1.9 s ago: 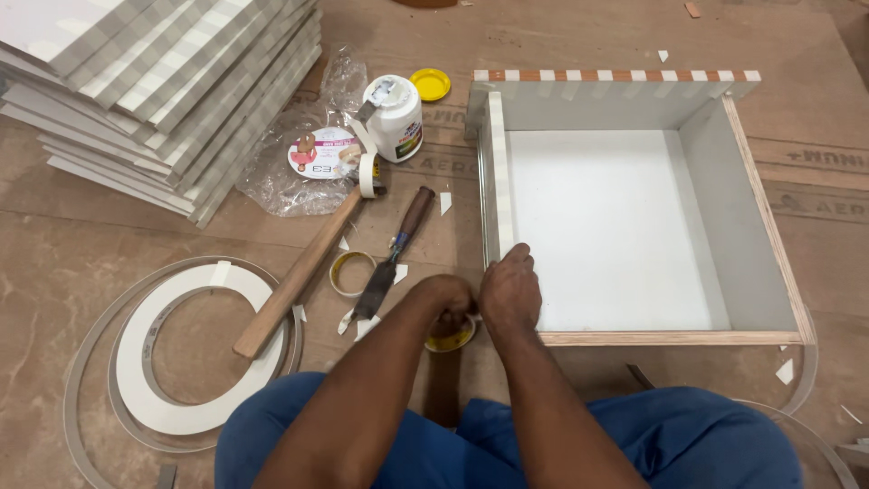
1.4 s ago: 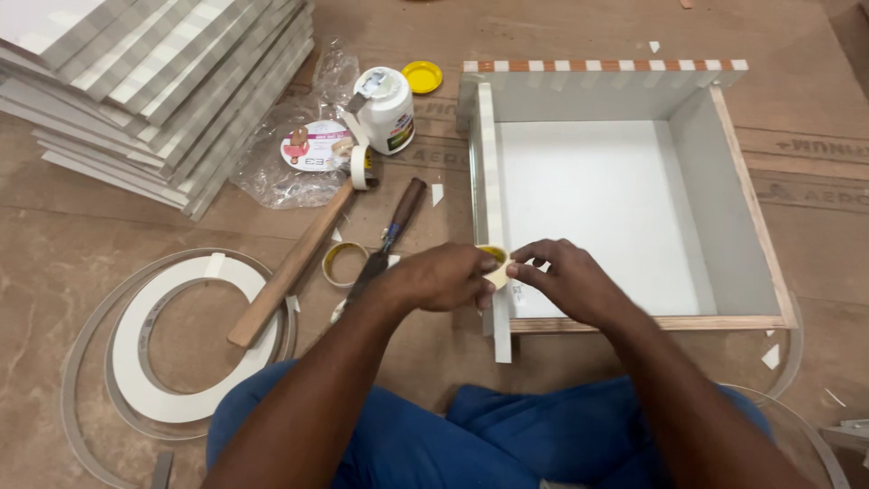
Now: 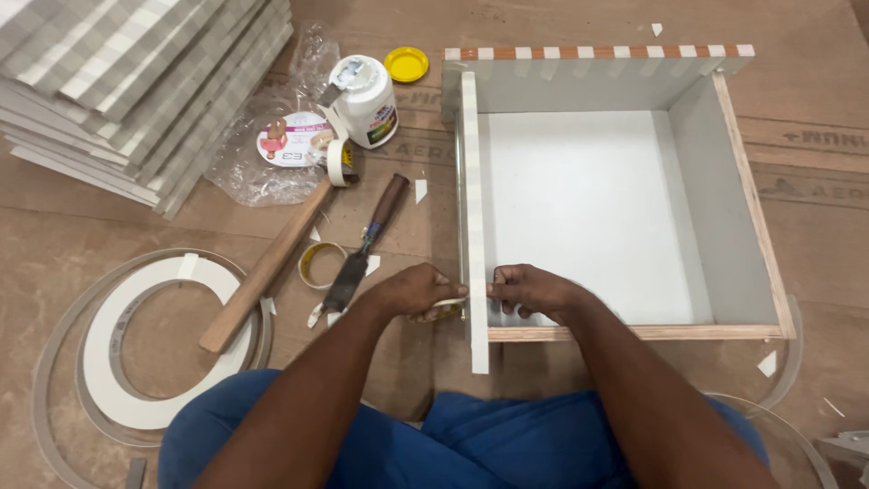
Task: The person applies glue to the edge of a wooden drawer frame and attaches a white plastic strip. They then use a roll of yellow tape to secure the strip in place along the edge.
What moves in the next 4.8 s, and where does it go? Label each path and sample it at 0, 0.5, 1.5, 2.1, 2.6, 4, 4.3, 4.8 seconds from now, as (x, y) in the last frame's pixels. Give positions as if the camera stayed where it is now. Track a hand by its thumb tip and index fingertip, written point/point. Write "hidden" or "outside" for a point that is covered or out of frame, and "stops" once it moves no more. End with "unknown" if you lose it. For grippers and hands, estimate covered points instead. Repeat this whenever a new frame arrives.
masking tape roll with yellow core: (443, 308) (439, 310) (439, 295) (122, 359) (171, 430) hidden hidden hidden
white wooden drawer: (597, 204) (597, 204) (597, 204) (580, 220) (571, 234) (561, 220) stops
small flat glue spreader strip: (337, 88) (337, 88) (337, 88) (337, 88) (337, 88) (367, 76) (348, 79) (337, 102)
left hand: (468, 291)/(445, 313) (473, 291)/(453, 310) (453, 284)/(433, 291) (175, 344)/(159, 363) (166, 397)/(155, 397) (359, 70)/(352, 69) (317, 71)/(318, 72) (296, 103)/(304, 106)
right hand: (483, 288)/(503, 298) (483, 278)/(498, 299) (465, 303)/(505, 290) (504, 339)/(521, 322) (514, 330)/(510, 316) (705, 320)/(678, 300) (719, 306)/(688, 286) (755, 275)/(728, 271)

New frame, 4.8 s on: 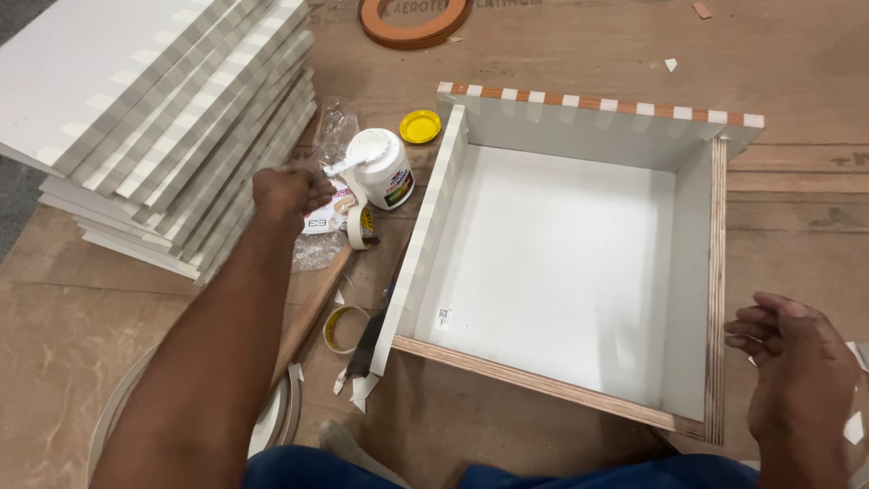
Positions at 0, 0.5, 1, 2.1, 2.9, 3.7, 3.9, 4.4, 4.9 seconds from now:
small flat glue spreader strip: (342, 166) (343, 168) (365, 157) (368, 176) (705, 149) (714, 139) (717, 145) (724, 148) (753, 154)
left hand: (306, 172)/(314, 174) (317, 179)/(323, 180) (349, 164)/(349, 157) (354, 200)/(357, 195) (665, 167)/(651, 163) (686, 153)/(690, 143) (686, 154)/(692, 143) (698, 150)/(704, 145) (718, 155)/(722, 149)
right hand: (790, 306)/(760, 301) (756, 308)/(732, 307) (736, 304)/(711, 311) (722, 298)/(700, 306) (850, 270)/(819, 270) (846, 271)/(813, 271) (850, 273)/(816, 273) (865, 276)/(833, 274) (868, 276)/(833, 276)

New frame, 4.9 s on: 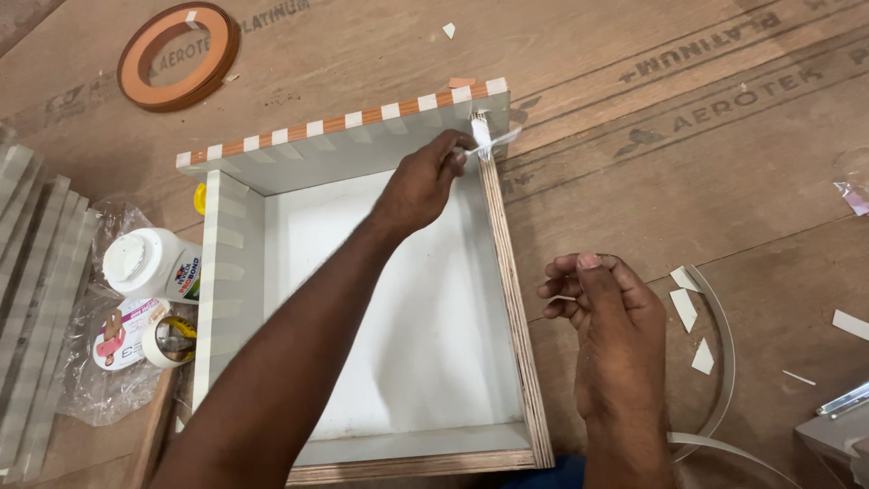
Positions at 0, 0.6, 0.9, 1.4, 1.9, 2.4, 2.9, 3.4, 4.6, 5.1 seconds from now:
small flat glue spreader strip: (492, 143) (461, 140) (465, 160) (470, 201) (471, 144) (496, 234) (471, 268) (491, 292) (511, 389) (503, 394)
left hand: (458, 157)/(465, 147) (431, 155)/(440, 143) (436, 166)/(449, 159) (448, 222)/(453, 207) (440, 154)/(451, 147) (466, 250)/(475, 236) (433, 280)/(446, 264) (448, 304)/(466, 292) (470, 404)/(483, 387) (458, 413)/(474, 388)
right hand: (587, 258)/(562, 267) (608, 260)/(584, 267) (621, 259)/(596, 267) (629, 260)/(602, 268) (637, 262)/(610, 270) (641, 263)/(615, 273) (653, 267)/(629, 275) (673, 268)/(646, 276) (727, 287)/(695, 292) (858, 337)/(801, 335)

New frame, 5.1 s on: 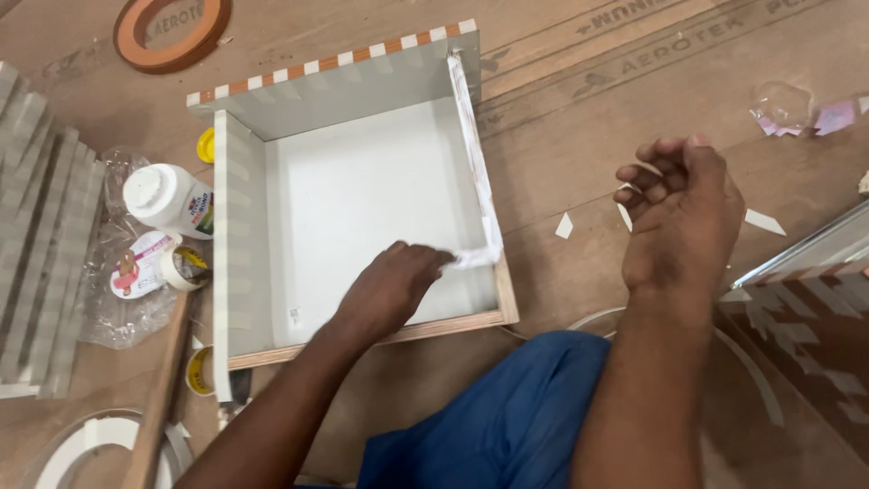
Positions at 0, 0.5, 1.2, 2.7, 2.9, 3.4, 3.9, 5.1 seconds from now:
small flat glue spreader strip: (474, 258) (489, 252) (476, 261) (509, 265) (487, 277) (482, 312) (488, 329) (484, 260)
left hand: (438, 273)/(451, 256) (455, 267)/(466, 255) (447, 280)/(456, 263) (465, 286)/(483, 270) (451, 288)/(466, 277) (451, 313)/(463, 304) (452, 331)/(466, 322) (450, 272)/(464, 258)
right hand: (706, 144)/(673, 152) (694, 173)/(667, 181) (648, 156)/(623, 168) (651, 155)/(626, 167) (647, 155)/(623, 167) (644, 155)/(624, 166) (642, 157)/(618, 168) (632, 152)/(611, 165)

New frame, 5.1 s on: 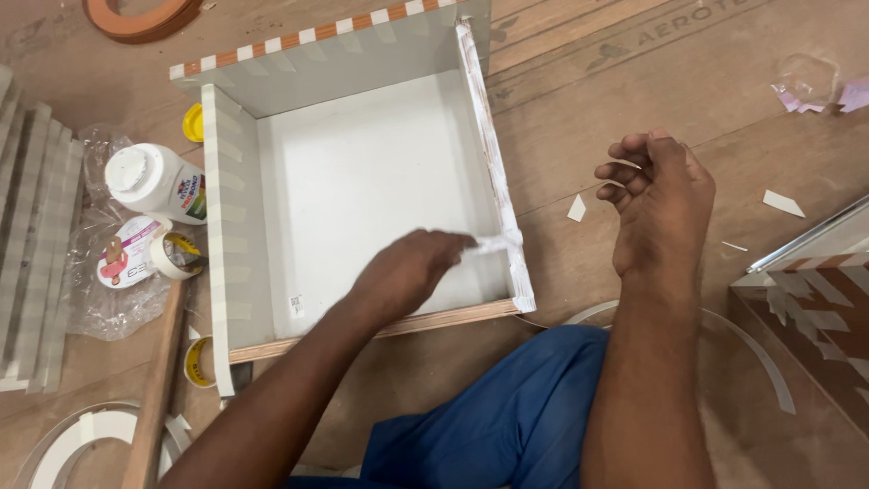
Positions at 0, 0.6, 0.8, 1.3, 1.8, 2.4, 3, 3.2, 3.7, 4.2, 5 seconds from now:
small flat glue spreader strip: (493, 244) (475, 194) (474, 196) (479, 155) (476, 128) (466, 108) (438, 24) (440, 24) (425, 29) (460, 26) (439, 27)
left hand: (458, 257)/(472, 242) (447, 216)/(455, 197) (435, 213)/(447, 200) (442, 174)/(453, 165) (436, 151)/(449, 141) (428, 123)/(439, 113) (410, 35)/(417, 28) (413, 36)/(420, 27) (396, 42)/(405, 31) (431, 36)/(443, 27) (417, 42)/(423, 29)
right hand: (660, 132)/(635, 145) (655, 129)/(629, 141) (648, 128)/(623, 139) (641, 125)/(617, 139) (631, 124)/(608, 138) (624, 126)/(599, 140) (609, 118)/(584, 136) stops

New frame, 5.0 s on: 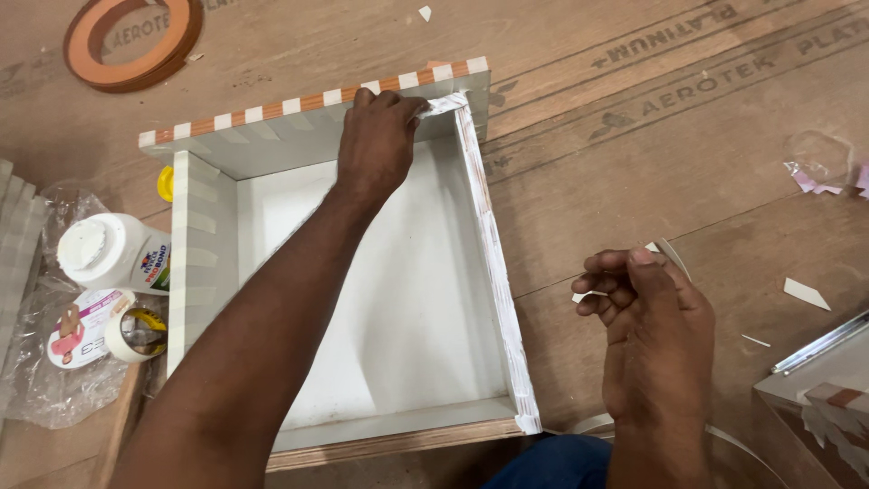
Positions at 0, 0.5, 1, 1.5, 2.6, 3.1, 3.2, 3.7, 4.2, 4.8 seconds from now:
small flat glue spreader strip: (443, 105) (450, 103) (459, 115) (455, 144) (460, 183) (456, 170) (449, 179) (452, 107) (467, 158) (486, 194)
left hand: (417, 121)/(425, 106) (425, 114)/(434, 105) (428, 127)/(438, 116) (429, 165)/(437, 152) (424, 202)/(438, 189) (426, 181)/(441, 179) (414, 191)/(427, 194) (417, 122)/(431, 109) (433, 176)/(443, 163) (444, 207)/(462, 195)

